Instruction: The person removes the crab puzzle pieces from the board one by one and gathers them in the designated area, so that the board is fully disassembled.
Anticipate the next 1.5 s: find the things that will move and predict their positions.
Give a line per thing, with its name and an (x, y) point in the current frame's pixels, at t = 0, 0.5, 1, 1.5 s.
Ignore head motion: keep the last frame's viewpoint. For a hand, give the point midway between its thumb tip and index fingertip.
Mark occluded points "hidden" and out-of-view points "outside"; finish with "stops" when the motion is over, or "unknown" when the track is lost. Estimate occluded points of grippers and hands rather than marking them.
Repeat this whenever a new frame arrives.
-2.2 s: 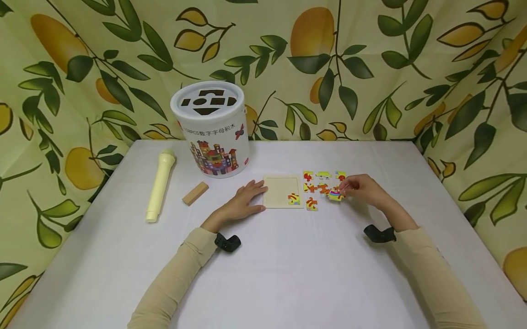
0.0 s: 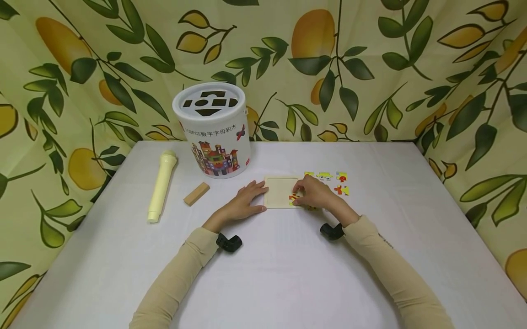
yellow corner puzzle piece with red stripes and blue patch: (294, 198) (294, 198) (299, 196) (344, 195)
right hand: (296, 201) (298, 196) (306, 191) (350, 190)

